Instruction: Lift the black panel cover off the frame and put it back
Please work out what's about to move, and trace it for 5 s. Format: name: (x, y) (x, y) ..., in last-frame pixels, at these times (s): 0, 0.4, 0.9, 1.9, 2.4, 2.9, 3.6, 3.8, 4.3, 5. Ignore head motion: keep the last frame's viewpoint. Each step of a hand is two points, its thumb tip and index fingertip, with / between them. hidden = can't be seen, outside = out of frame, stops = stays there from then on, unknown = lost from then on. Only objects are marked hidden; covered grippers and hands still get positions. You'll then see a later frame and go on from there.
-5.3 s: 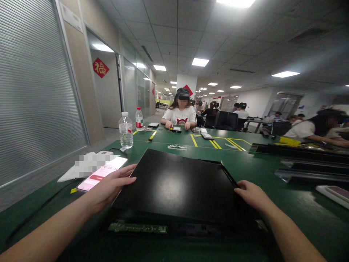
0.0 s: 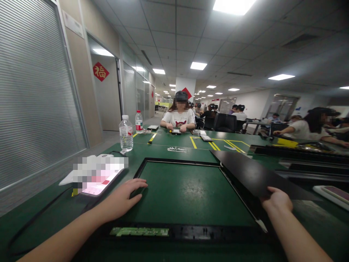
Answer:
black flat panel cover: (256, 175) (255, 175) (255, 175) hidden hidden (193, 178) (175, 178) (175, 179) (181, 184) (182, 185)
left hand: (142, 194)/(149, 187) (142, 194)/(150, 187) (142, 194)/(149, 187) (143, 185)/(148, 177) (133, 165)/(137, 165) (134, 169)/(140, 163) (129, 167)/(132, 158) (131, 168)/(136, 161) (136, 174)/(138, 167) (139, 176)/(142, 169)

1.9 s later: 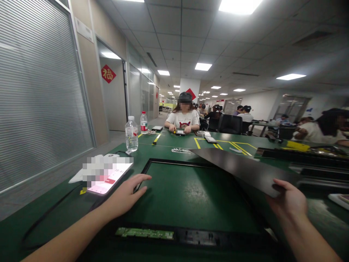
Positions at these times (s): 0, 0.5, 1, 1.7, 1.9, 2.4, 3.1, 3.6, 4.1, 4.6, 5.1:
black flat panel cover: hidden hidden (198, 181) (180, 180) (180, 181) (185, 186) (186, 188) stops
left hand: (148, 186)/(153, 178) (138, 166)/(142, 166) (140, 171)/(145, 164) (135, 168)/(138, 159) (137, 169)/(141, 162) (141, 175)/(143, 169) (144, 177)/(147, 170) (146, 178)/(149, 173) stops

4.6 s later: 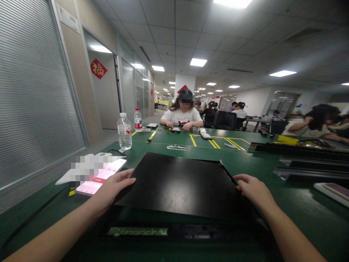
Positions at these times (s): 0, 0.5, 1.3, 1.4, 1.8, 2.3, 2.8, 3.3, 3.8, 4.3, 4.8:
left hand: (139, 177)/(141, 170) (139, 177)/(142, 170) (139, 178)/(140, 170) (139, 177)/(140, 170) (135, 172)/(138, 168) (136, 172)/(139, 167) (136, 172)/(138, 167) (138, 179)/(137, 176) (137, 184)/(137, 181) (138, 186)/(136, 183) (130, 211)/(142, 186)

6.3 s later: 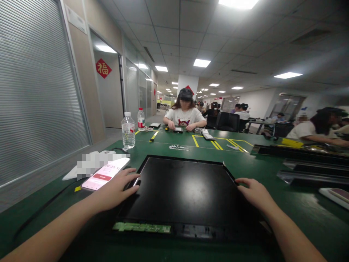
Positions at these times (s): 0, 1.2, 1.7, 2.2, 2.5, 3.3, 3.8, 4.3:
black frame with green circuit board: (186, 231) (186, 231) (185, 230) (186, 224) (187, 223) (187, 222) (186, 224) (185, 227)
left hand: (140, 187)/(141, 177) (133, 184)/(141, 177) (134, 184)/(135, 179) (135, 173)/(139, 169) (138, 174)/(139, 168) (142, 177)/(139, 165) (144, 176)/(145, 169) (144, 174)/(145, 175)
right hand: (240, 185)/(235, 182) (245, 194)/(234, 187) stops

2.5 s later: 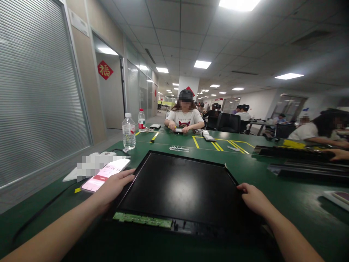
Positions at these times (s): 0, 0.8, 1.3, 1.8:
left hand: (138, 176)/(139, 170) (142, 178)/(139, 167) (143, 177)/(145, 170) (143, 176)/(145, 177)

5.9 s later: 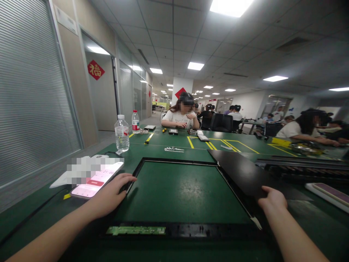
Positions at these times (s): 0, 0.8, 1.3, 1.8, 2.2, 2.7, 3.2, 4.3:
black flat panel cover: (251, 175) hidden hidden (189, 177) (184, 179) (174, 176) (177, 180) (179, 184)
left hand: (126, 190)/(137, 180) (132, 183)/(137, 176) (124, 164)/(132, 164) (127, 173)/(130, 167) (127, 172)/(129, 166) (124, 171)/(128, 164) (133, 176)/(129, 171) (139, 182)/(134, 179)

